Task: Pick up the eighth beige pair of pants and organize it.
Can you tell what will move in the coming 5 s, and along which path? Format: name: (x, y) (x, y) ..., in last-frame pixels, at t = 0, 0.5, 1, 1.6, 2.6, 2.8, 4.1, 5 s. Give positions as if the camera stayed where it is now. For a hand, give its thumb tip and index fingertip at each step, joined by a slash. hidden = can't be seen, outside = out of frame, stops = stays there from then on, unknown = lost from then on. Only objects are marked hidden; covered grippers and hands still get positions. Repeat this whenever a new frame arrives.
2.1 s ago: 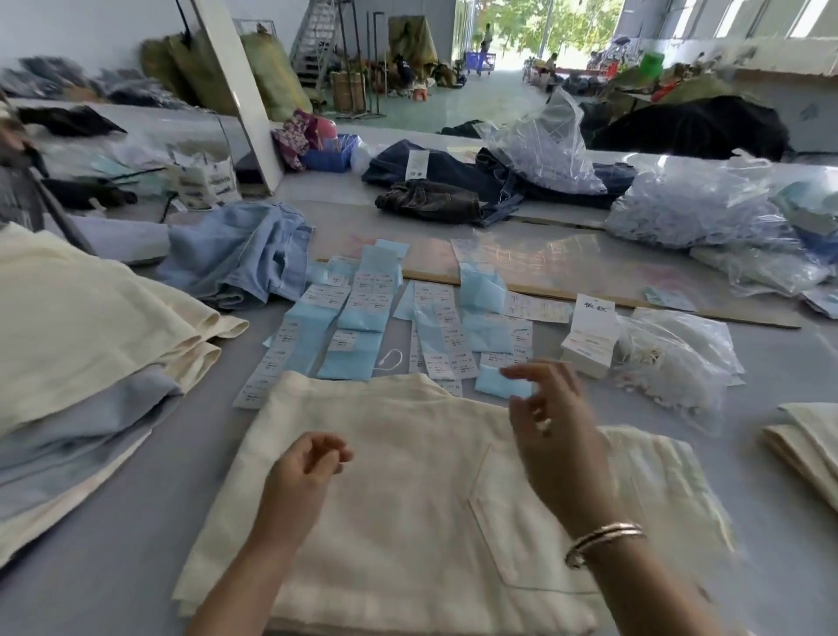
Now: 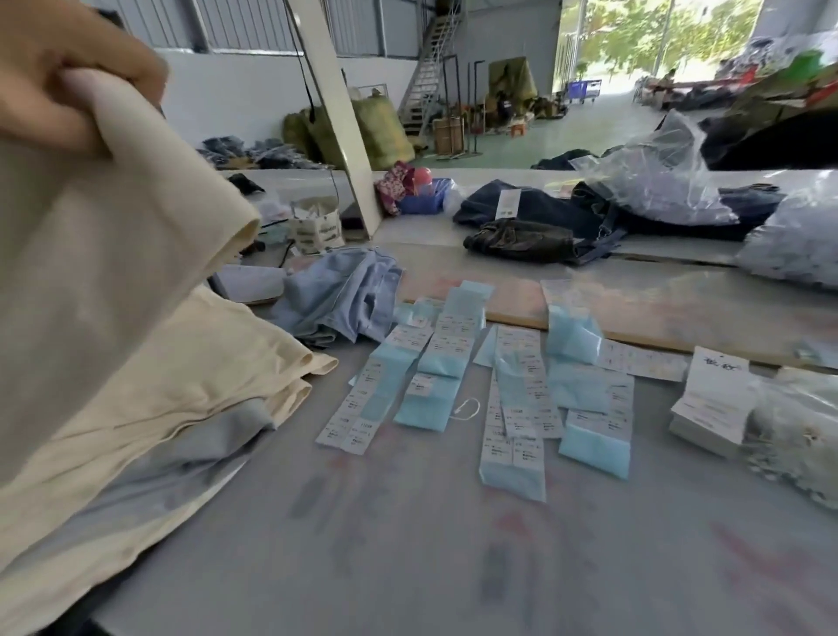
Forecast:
beige pants: hidden hidden hidden (535, 562) (465, 542) (463, 538) (505, 565) (519, 548)

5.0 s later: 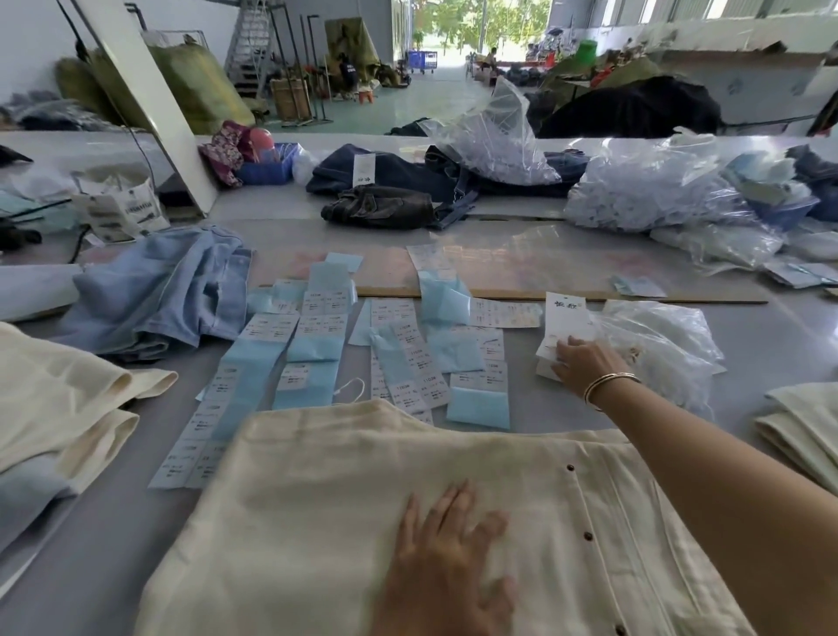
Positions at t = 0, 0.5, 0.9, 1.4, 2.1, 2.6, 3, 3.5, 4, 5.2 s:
white hang tag: (564, 323) (570, 331) (565, 330) (565, 331) (561, 329) (567, 333) (569, 338) (567, 332) (483, 443) (488, 449)
left hand: (520, 632)/(507, 553) (518, 626)/(505, 549) (520, 617)/(507, 547) (518, 610)/(506, 547) (518, 608)/(508, 550) (520, 609)/(508, 549) (521, 600)/(510, 551) (552, 313)/(565, 333) (477, 424)/(478, 418) (483, 433)/(483, 402)
right hand: (557, 355)/(563, 346) (566, 346)/(564, 354) (562, 354)/(567, 359) (584, 330)/(587, 348) (570, 343)/(558, 342) (579, 365)/(576, 358) (577, 364)/(596, 328) (589, 322)/(559, 291) (503, 380)/(498, 375) (478, 385)/(485, 379)

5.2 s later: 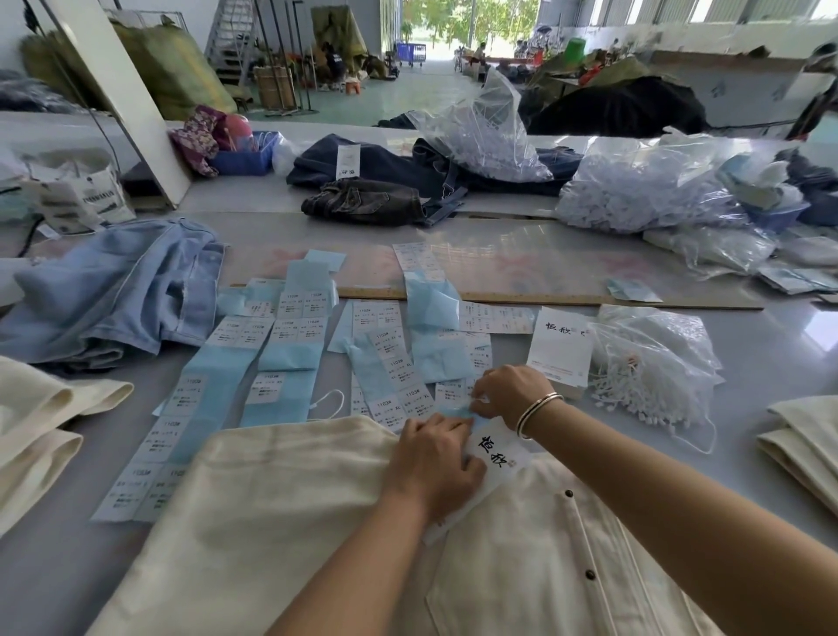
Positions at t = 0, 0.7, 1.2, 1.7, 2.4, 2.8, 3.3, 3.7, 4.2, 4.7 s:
white hang tag: (479, 472) (483, 471) (483, 472) (481, 470) (444, 490) (433, 478) (429, 474) (408, 485) (477, 475) (489, 487)
small white printed sticker: (456, 392) (456, 392) (457, 394) (500, 361) (480, 461) (439, 476) (441, 482) (420, 488) hidden hidden
left hand: (474, 454)/(474, 417) (471, 454)/(472, 419) (470, 455)/(472, 424) (473, 452)/(475, 421) (423, 489)/(439, 468) (418, 485)/(439, 464) (424, 479)/(439, 469) (404, 473)/(425, 475) (472, 445)/(451, 416) (485, 469)/(471, 430)
right hand: (468, 397)/(475, 390) (460, 401)/(479, 393) (463, 395)/(479, 393) (517, 346)/(510, 354) (512, 493)/(503, 484) (470, 516)/(463, 506) (457, 536)/(456, 521) (438, 563)/(430, 539) (605, 468)/(592, 461) (601, 387)/(599, 388)

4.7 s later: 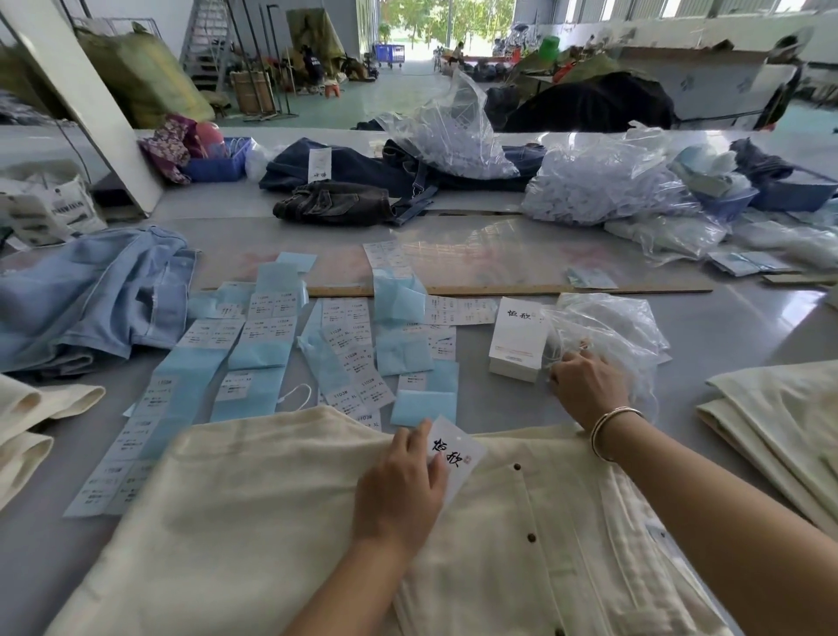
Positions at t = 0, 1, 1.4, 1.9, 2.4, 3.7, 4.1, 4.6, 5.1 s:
white hang tag: (445, 466) (446, 463) (446, 463) (446, 464) (440, 494) (443, 538) (433, 553) (401, 569) (498, 523)
small white printed sticker: hidden hidden hidden hidden hidden hidden hidden (405, 565) (498, 521)
white tag string: hidden hidden hidden hidden (510, 391) (454, 500) (450, 509) (446, 494) (551, 438)
left hand: (440, 449)/(429, 414) (442, 449)/(430, 420) (441, 449)/(430, 418) (441, 450)/(429, 419) (437, 470)/(441, 435) (436, 522)/(455, 505) (446, 507)/(451, 503) (425, 478)/(427, 488) (542, 423)/(547, 427)
right hand: (553, 369)/(553, 370) (610, 345)/(612, 343) (609, 346)/(622, 349) (599, 331)/(602, 337) (510, 397)/(496, 410) (456, 497)/(451, 522) (447, 502)/(447, 532) (479, 475)/(478, 472) (554, 446)/(549, 455)

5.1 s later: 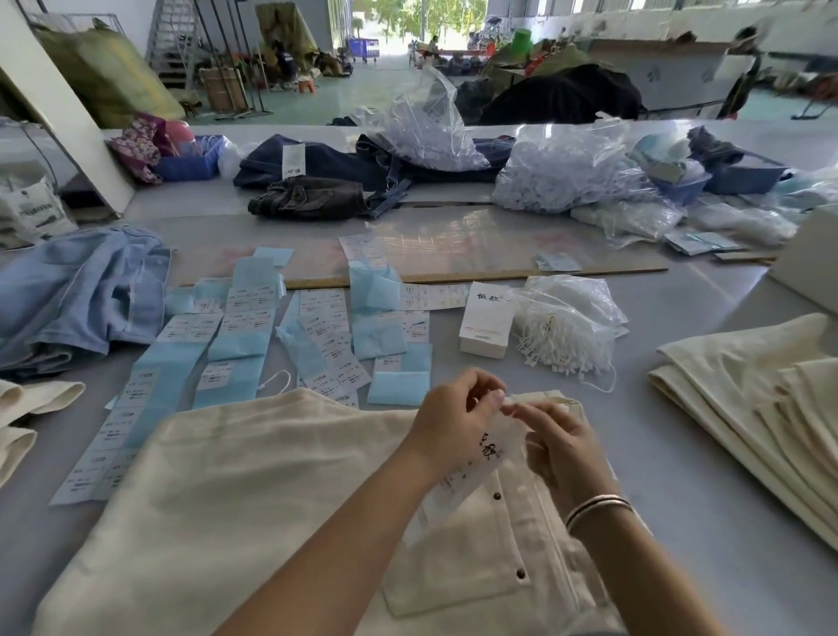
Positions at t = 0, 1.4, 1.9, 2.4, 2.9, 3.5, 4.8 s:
white hang tag: (461, 480) (578, 509) (587, 480) (533, 442) (527, 436) (541, 452) (529, 426)
small white printed sticker: (461, 477) (573, 494) (587, 472) hidden hidden hidden hidden
white tag string: (507, 401) (553, 397) (534, 389) (577, 391) (546, 351) (580, 380) (545, 388)
left hand: (499, 388)/(504, 392) (544, 391)/(545, 404) (512, 372)/(520, 378) (559, 373)/(566, 376) (534, 348)/(543, 349) (514, 380)/(521, 383) (544, 389)/(525, 381)
right hand: (509, 408)/(505, 416) (550, 398)/(546, 403) (588, 409)/(574, 402) (587, 406)/(576, 375) (570, 368)/(563, 351) (594, 401)/(581, 389) (552, 383)/(541, 381)

